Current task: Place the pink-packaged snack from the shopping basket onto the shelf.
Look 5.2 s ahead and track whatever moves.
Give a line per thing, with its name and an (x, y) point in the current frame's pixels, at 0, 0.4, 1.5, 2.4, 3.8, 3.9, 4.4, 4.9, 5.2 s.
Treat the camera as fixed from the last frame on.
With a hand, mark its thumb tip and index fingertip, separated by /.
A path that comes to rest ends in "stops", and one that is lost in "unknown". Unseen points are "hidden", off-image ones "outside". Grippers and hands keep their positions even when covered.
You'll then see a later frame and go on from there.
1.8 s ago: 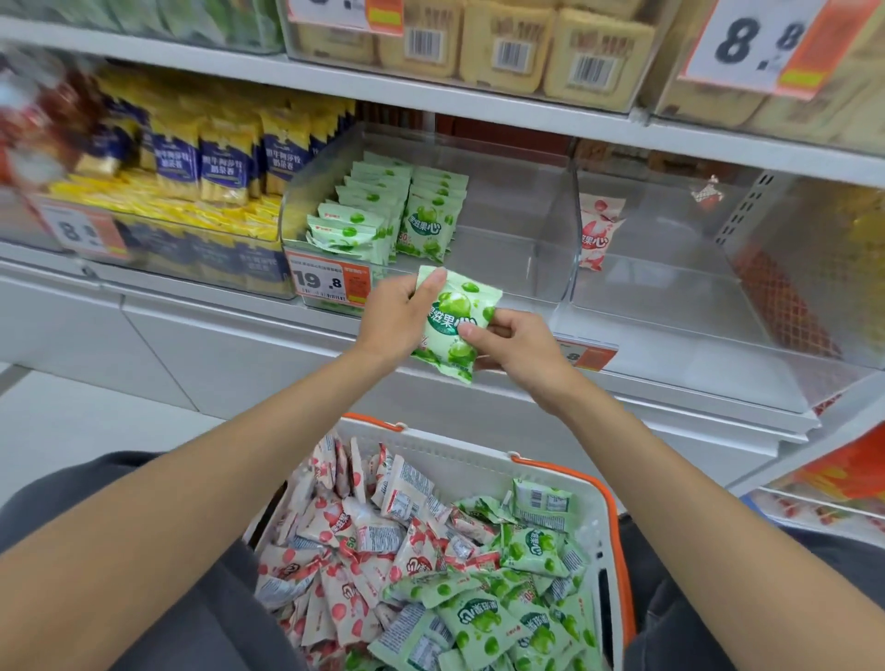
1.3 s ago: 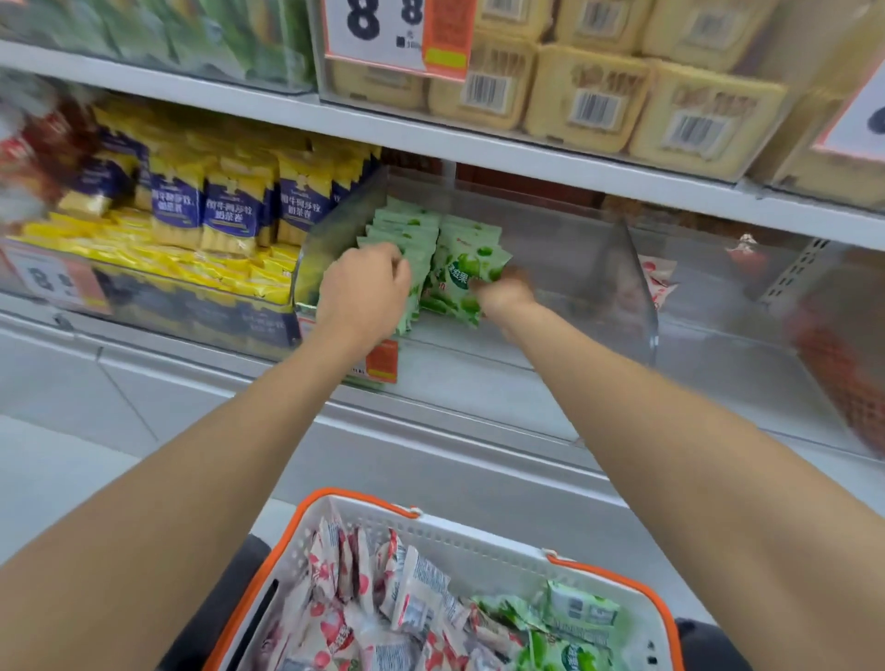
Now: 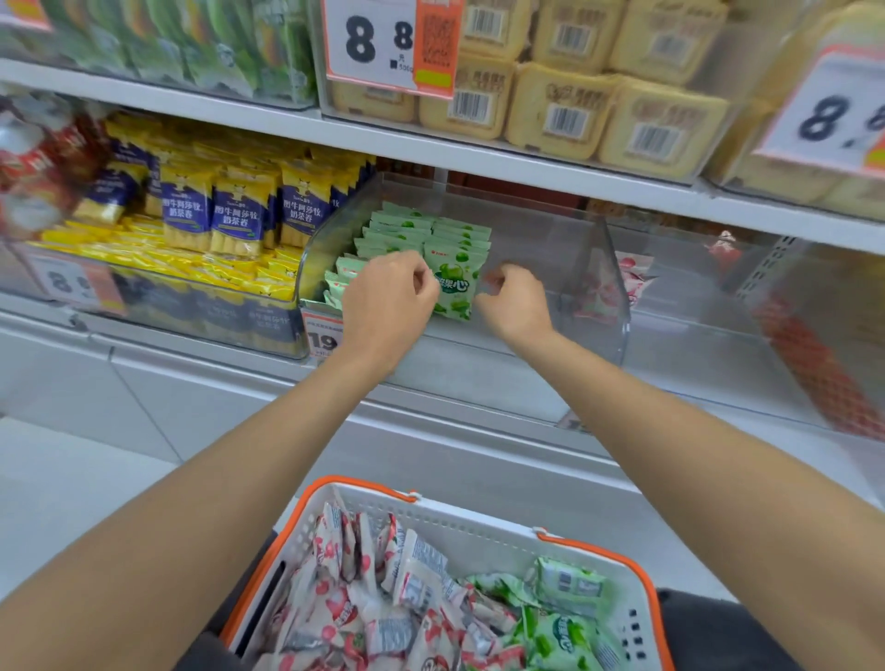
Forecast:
green snack packet: (564, 639) (564, 639) (501, 575) (518, 319) (442, 293) (443, 296) stops
green snack packet: (571, 587) (571, 587) (571, 587) (571, 587) (571, 587) (571, 587) (571, 587) (549, 594) (509, 524)
left hand: (421, 269)/(421, 288) (465, 418)/(463, 439) (528, 603)/(516, 561) (466, 309)/(452, 293) (385, 298)/(382, 295) (387, 296)/(384, 288) (434, 520)/(441, 517) (453, 567)/(457, 559) (507, 624)/(501, 527)
right hand: (486, 295)/(486, 280) (513, 462)/(498, 459) (541, 579)/(508, 553) (540, 314)/(534, 325) (447, 310)/(469, 303) (465, 306)/(486, 299) (529, 540)/(515, 529) (593, 599)/(581, 595) (546, 506)/(538, 499)

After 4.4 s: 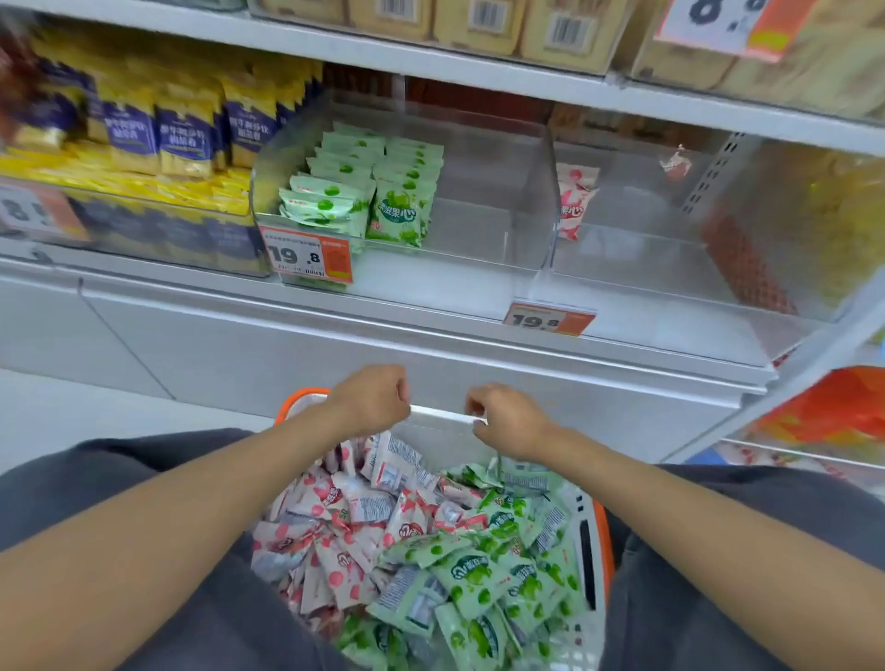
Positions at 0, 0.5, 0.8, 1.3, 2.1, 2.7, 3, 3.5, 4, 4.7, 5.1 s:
green snack packet: (527, 476) (507, 473) (466, 411) (467, 360) (401, 217) (391, 214) (393, 217) (393, 217) (393, 217) (393, 217) hidden
green snack packet: (429, 548) (429, 548) (429, 548) (429, 548) (429, 548) (429, 548) (429, 548) (429, 548) (435, 475) (447, 361) (451, 221)
left hand: (398, 409)/(403, 404) (418, 448)/(423, 443) (461, 479)/(458, 412) (453, 377)/(446, 395) (336, 218)/(328, 217) (338, 217)/(329, 215) (377, 245)/(379, 260) (397, 449)/(393, 465) (399, 453)/(413, 438) (432, 364)/(445, 358) (396, 195)/(395, 229)
right hand: (483, 421)/(472, 415) (541, 469)/(532, 469) (495, 390)/(489, 386) (480, 351)/(483, 356) (398, 229)/(422, 214) (402, 227)/(417, 228) (444, 252)/(430, 251) (481, 542)/(475, 527) (465, 465)/(468, 486) (467, 381)/(466, 371) (457, 256)/(461, 254)

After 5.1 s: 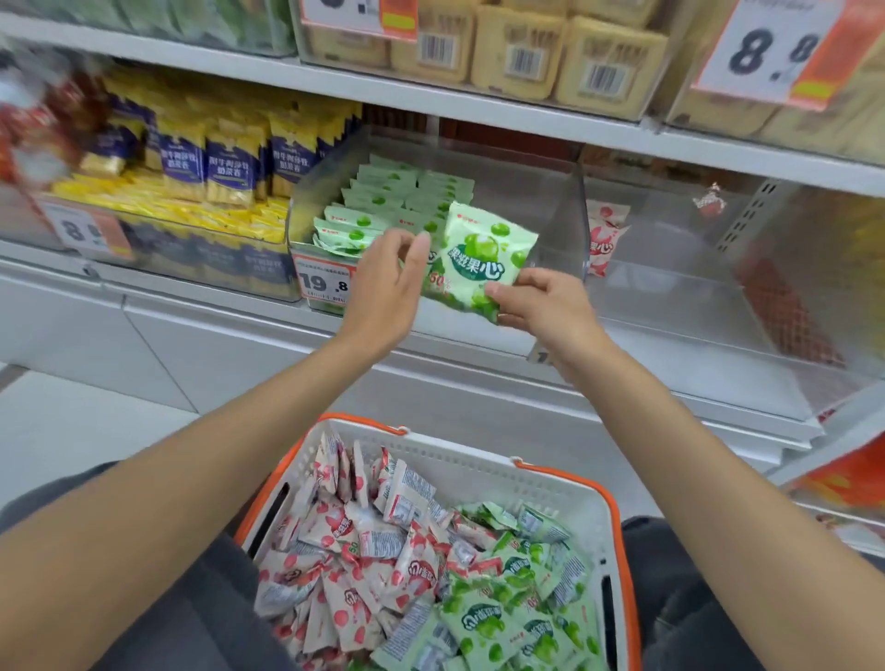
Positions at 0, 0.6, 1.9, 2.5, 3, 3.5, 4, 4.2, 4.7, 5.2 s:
green snack packet: (480, 260) (422, 253) (423, 256) (423, 256) (423, 256) (423, 256) (423, 256) hidden hidden hidden
green snack packet: (489, 516) (489, 516) (489, 516) (475, 513) (458, 486) (450, 393) (439, 302) (439, 223) (416, 268) (413, 267)
left hand: (427, 233)/(424, 265) (371, 253)/(359, 250) (430, 481)/(434, 485) (433, 489)/(433, 487) (415, 435)/(408, 460) (429, 333)/(409, 379) (424, 296)/(429, 277) (423, 221)/(427, 199) (356, 244)/(363, 243) (357, 243)/(365, 242)
right hand: (485, 295)/(489, 292) (412, 279)/(445, 267) (511, 533)/(512, 530) (489, 521)/(494, 512) (483, 453)/(487, 471) (497, 383)/(493, 396) (470, 314)/(487, 279) (456, 237)/(465, 229) (420, 286)/(440, 272) (416, 279)/(444, 268)

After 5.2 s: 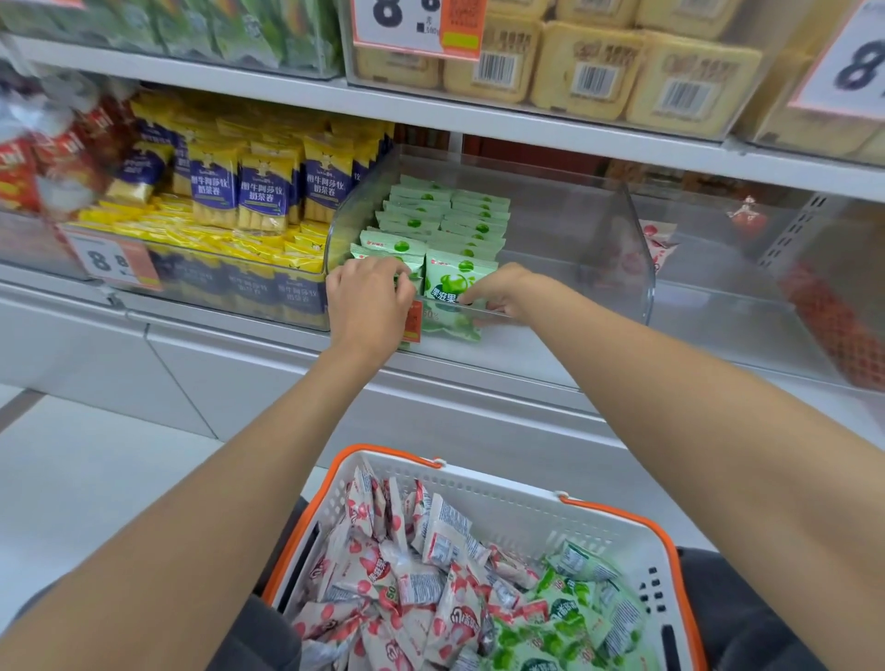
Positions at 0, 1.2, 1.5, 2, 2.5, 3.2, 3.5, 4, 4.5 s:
green snack packet: hidden outside (514, 657) (538, 495) (531, 344) (459, 301) (457, 303) (451, 296) (454, 304)
left hand: (397, 269)/(404, 266) (475, 532)/(488, 532) (482, 567)/(495, 532) (533, 533)/(529, 524) (501, 380)/(486, 335) (407, 315)/(407, 274) (407, 320)/(407, 277) (409, 320)/(407, 278) (439, 358)/(455, 334)
right hand: (457, 304)/(483, 291) outside (543, 644)/(523, 610) (537, 474)/(532, 458) (546, 350)/(549, 332) (466, 309)/(490, 295) (453, 321)/(464, 320) (448, 315)/(459, 314) (524, 314)/(514, 300)

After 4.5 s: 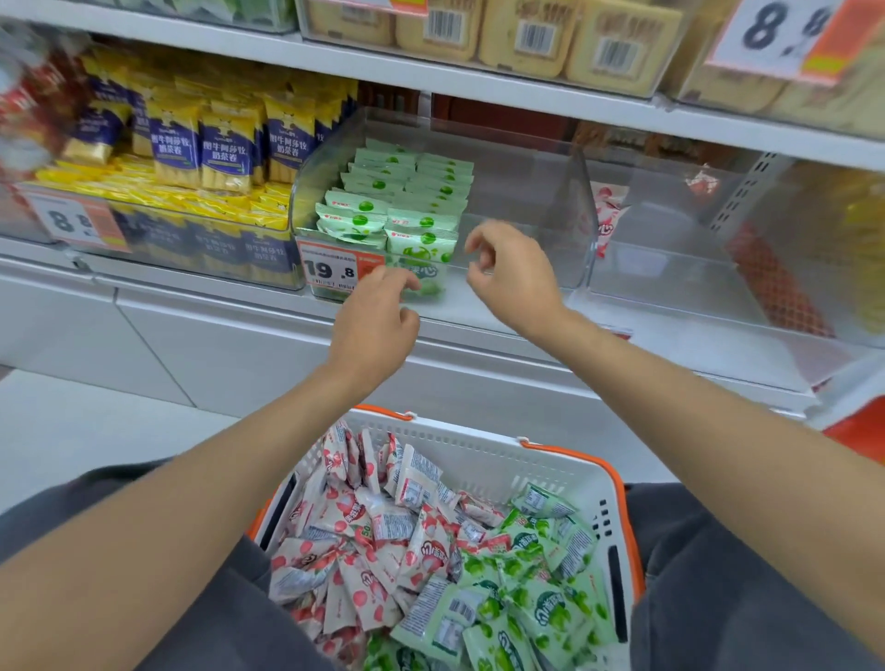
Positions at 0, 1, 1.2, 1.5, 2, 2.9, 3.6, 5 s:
green snack packet: (549, 613) (539, 619) (530, 599) (480, 477) (488, 413) (415, 266) (416, 266) (414, 275)
left hand: (401, 309)/(416, 287) (448, 482)/(460, 480) (452, 496)/(461, 489) (489, 507)/(485, 460) (476, 429)/(478, 424) (351, 260)/(361, 234) (360, 272)/(368, 239) (443, 487)/(453, 480)
right hand: (479, 266)/(470, 253) (535, 608)/(543, 549) (529, 591)/(542, 543) (485, 506)/(475, 469) (500, 387)/(496, 388) (430, 251)/(442, 254) (448, 239)/(450, 245) (534, 610)/(540, 596)

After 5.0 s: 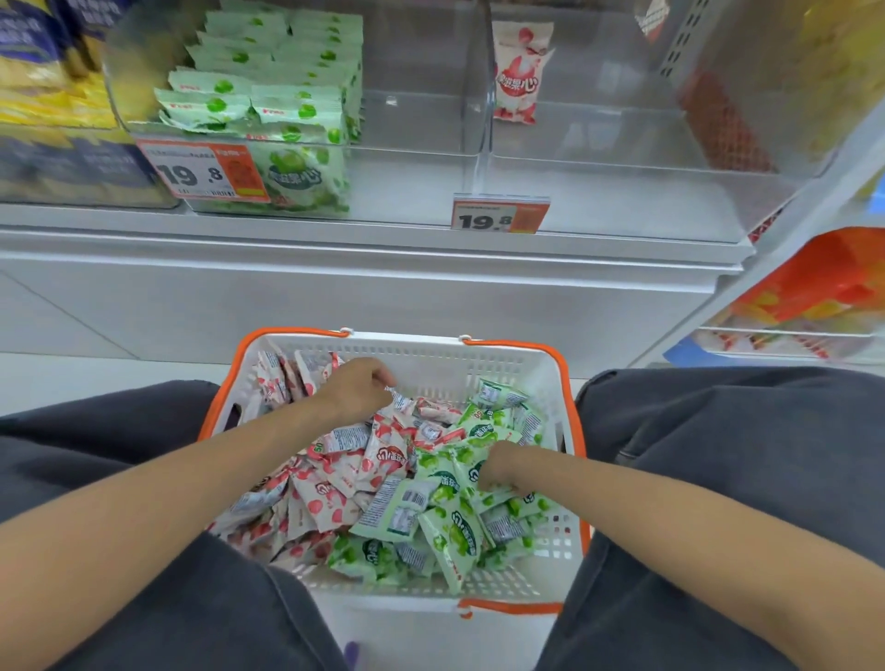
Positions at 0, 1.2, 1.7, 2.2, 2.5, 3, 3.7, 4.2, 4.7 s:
green snack packet: (480, 472) (399, 300) (369, 132) (303, 77) (294, 140) (298, 164) (300, 174) stops
left hand: (383, 396)/(392, 387) (395, 288)/(383, 314) (253, 115)/(252, 97) (270, 120)/(274, 118) (278, 108)/(287, 105) (257, 93)/(258, 100) (255, 109)/(256, 128) (371, 299)/(374, 315) (392, 371)/(394, 383)
right hand: (487, 489)/(494, 477) (400, 263)/(404, 253) (389, 148)/(387, 132) (330, 87)/(323, 70) (301, 113)/(298, 114) (313, 135)/(324, 153) (320, 112)/(334, 137) (402, 317)/(393, 325) (471, 464)/(478, 463)

